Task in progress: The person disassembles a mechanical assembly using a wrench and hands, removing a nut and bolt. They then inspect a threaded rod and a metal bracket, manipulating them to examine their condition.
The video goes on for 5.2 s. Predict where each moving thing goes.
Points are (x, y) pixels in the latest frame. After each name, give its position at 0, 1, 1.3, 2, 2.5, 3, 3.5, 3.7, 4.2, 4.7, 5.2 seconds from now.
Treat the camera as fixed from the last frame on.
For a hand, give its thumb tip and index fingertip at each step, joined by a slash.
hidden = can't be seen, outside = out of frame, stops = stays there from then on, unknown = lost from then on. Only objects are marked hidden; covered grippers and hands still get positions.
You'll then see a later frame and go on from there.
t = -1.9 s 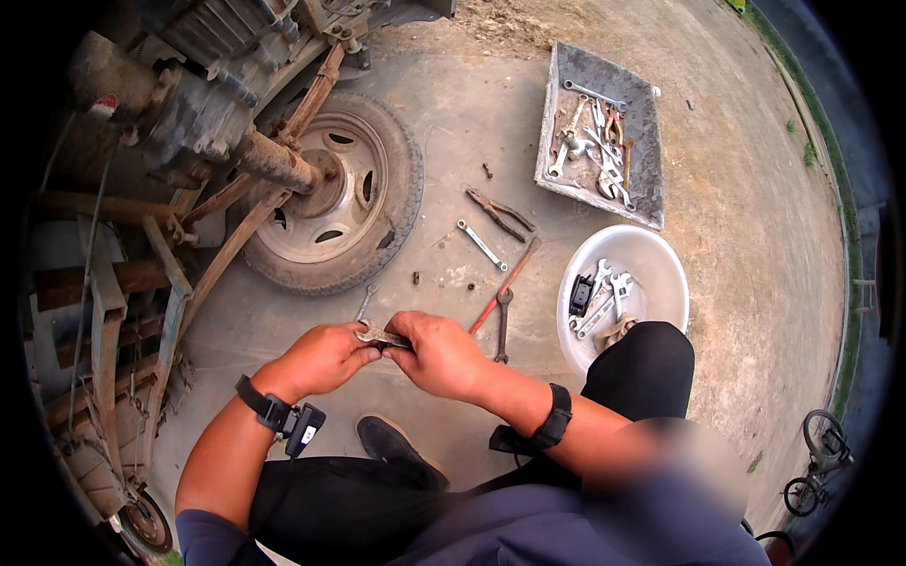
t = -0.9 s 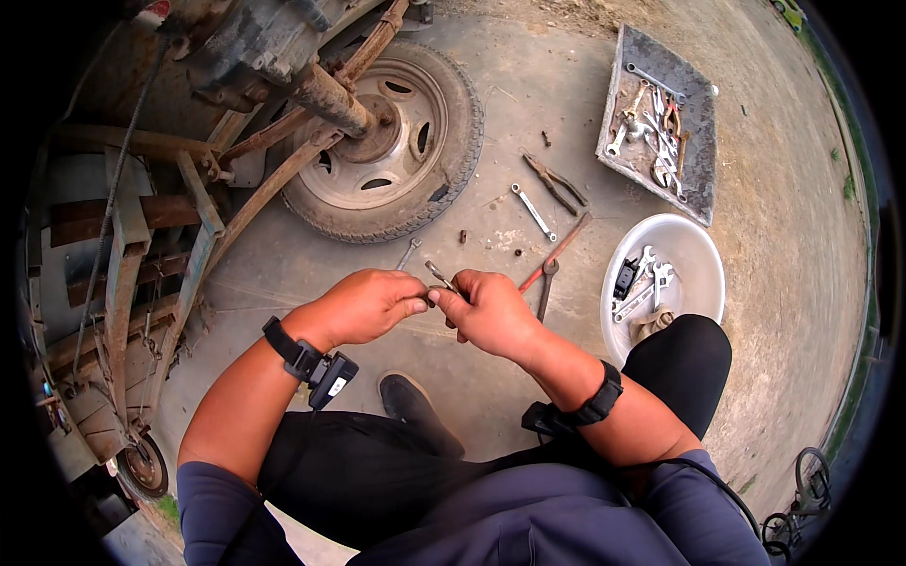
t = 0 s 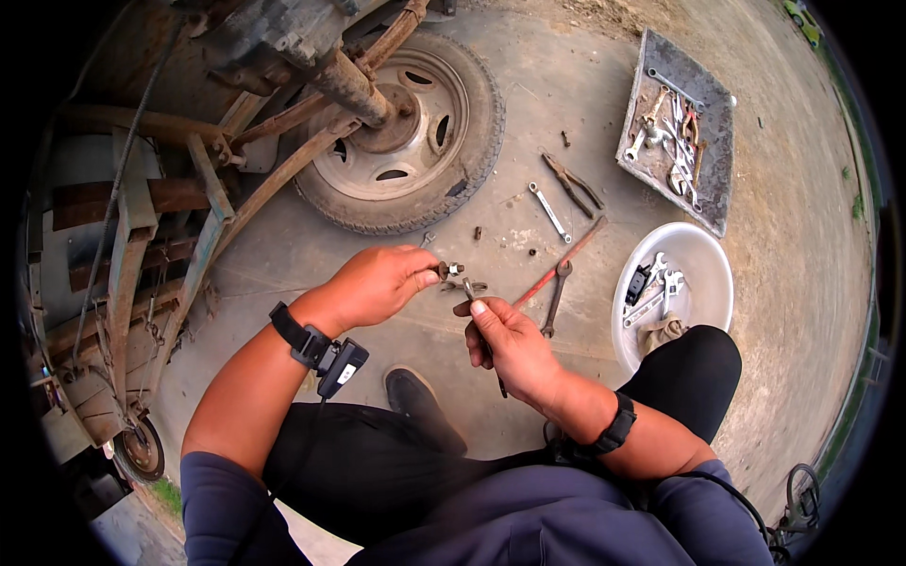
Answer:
double open-end wrench: (484, 337) (466, 346) (468, 337) (469, 338) (462, 298) (470, 280) (419, 230) (396, 321) (448, 336) (462, 301) (446, 222)
threaded rod with spring: (437, 270) (438, 271) (439, 277) (436, 278) (439, 277) (437, 277) (445, 291) (443, 286) (440, 273) (440, 277) (444, 289)
small silver nut: (454, 269) (455, 270) (456, 277) (453, 278) (456, 278) (454, 277) (454, 275) (454, 274) (454, 272) (454, 279) (460, 290)
left hand: (435, 280)/(435, 274) (433, 280)/(433, 276) (433, 287)/(434, 281) (435, 289)/(435, 282) (435, 287)/(434, 282) (432, 289)/(432, 282) (435, 302)/(437, 297) (426, 290)/(439, 288) (432, 282)/(433, 275) (433, 289)/(432, 283) (437, 300)/(436, 294)
right hand: (473, 302)/(454, 314) (456, 301)/(438, 313) (457, 300)/(440, 310) (461, 301)/(446, 311) (462, 297)/(455, 299) (463, 289)/(466, 274) (434, 263)/(434, 230) (422, 320)/(403, 289) (455, 358)/(442, 346) (469, 316)/(463, 292) (463, 236)/(440, 224)

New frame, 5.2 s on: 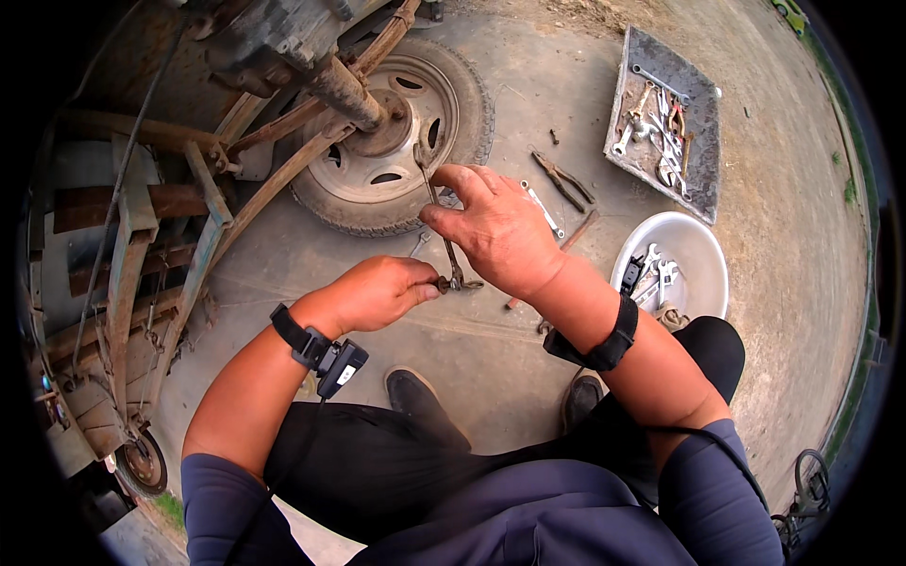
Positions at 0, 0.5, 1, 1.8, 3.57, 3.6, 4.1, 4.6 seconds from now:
double open-end wrench: (440, 216) (395, 314) (450, 341) (564, 233) (484, 258) (485, 258) (445, 264) (477, 286)
right hand: (457, 229)/(434, 218) (416, 319)/(406, 304) (456, 360)/(458, 347) (585, 180)/(553, 202) (491, 222)/(492, 243) (491, 222)/(492, 242) (433, 290)/(444, 273) (479, 314)/(472, 305)

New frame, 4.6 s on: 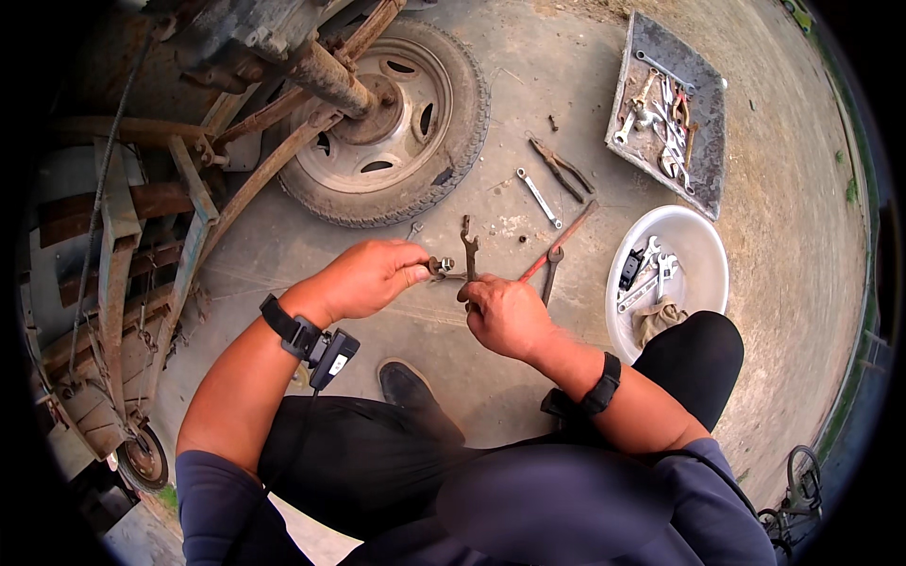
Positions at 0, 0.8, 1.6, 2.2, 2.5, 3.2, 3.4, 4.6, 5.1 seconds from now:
double open-end wrench: (471, 280) (539, 197) (511, 255) (507, 257) (509, 256) (509, 251) (498, 261) (491, 255) (474, 280)
right hand: (473, 310)/(466, 300) (530, 226)/(516, 190) (538, 230)/(521, 243) (541, 247)/(527, 253) (523, 252)/(524, 252) (497, 253)/(511, 246) (488, 263)/(503, 255) (485, 255)/(499, 245) (467, 289)/(474, 280)

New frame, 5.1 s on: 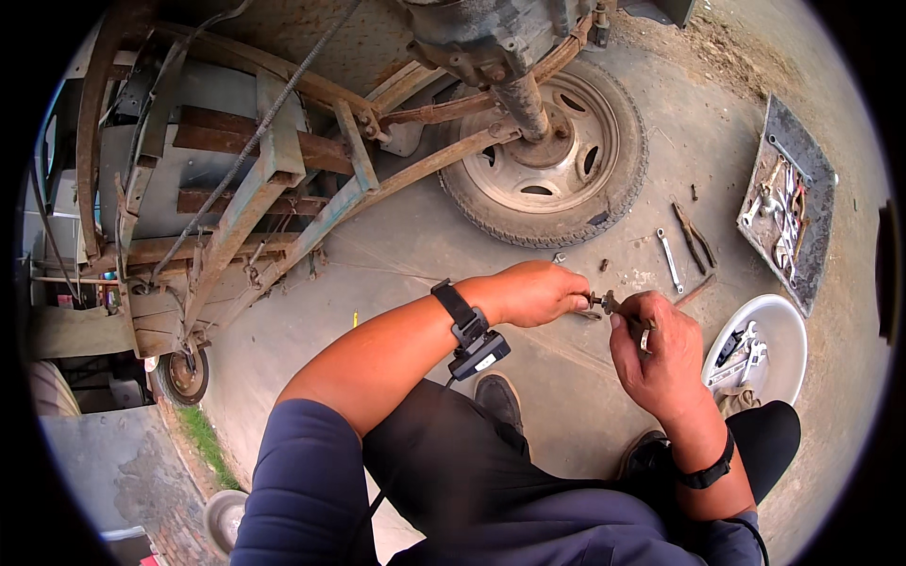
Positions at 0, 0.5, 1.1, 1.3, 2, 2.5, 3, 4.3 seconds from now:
double open-end wrench: (627, 317) (600, 347) (687, 278) (682, 272) (686, 253) (653, 290) (630, 319) (620, 302)
right hand: (618, 323)/(630, 317) (584, 364)/(596, 348) (721, 252)/(689, 265) (713, 255)/(686, 258) (678, 290)/(671, 259) (656, 286)/(636, 285) (630, 301)/(624, 308) (615, 307)/(616, 297)

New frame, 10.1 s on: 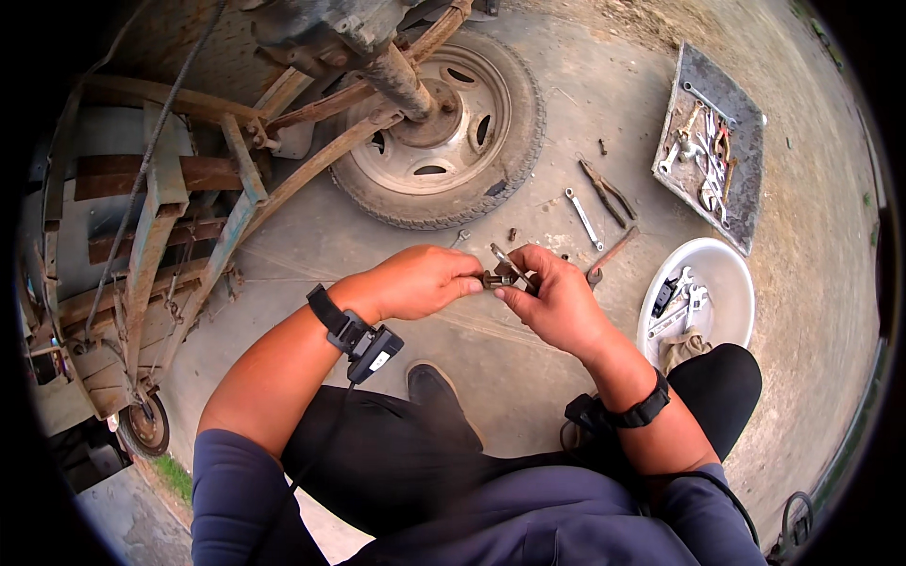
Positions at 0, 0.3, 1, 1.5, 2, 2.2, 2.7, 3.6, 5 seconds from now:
double open-end wrench: (520, 272) (520, 273) (526, 273) (544, 267) (555, 286) (559, 289) (559, 304) (532, 341) (532, 341)
threaded rod with spring: (484, 279) (484, 279) (484, 279) (487, 275) (483, 269) (484, 274) (486, 286) (483, 285) (458, 267)
left hand: (479, 288)/(475, 284) (478, 288)/(475, 284) (478, 288)/(475, 284) (478, 286)/(477, 280) (475, 283)/(483, 270) (474, 287)/(485, 271) (475, 300)/(487, 281) (474, 300)/(484, 281) (273, 312)/(274, 296)
right hand: (493, 286)/(506, 274) (496, 291)/(507, 274) (500, 289)/(506, 273) (509, 275)/(513, 276) (545, 269)/(521, 267) (546, 272)/(527, 271) (541, 290)/(538, 288) (504, 315)/(502, 294) (494, 270)/(489, 266)

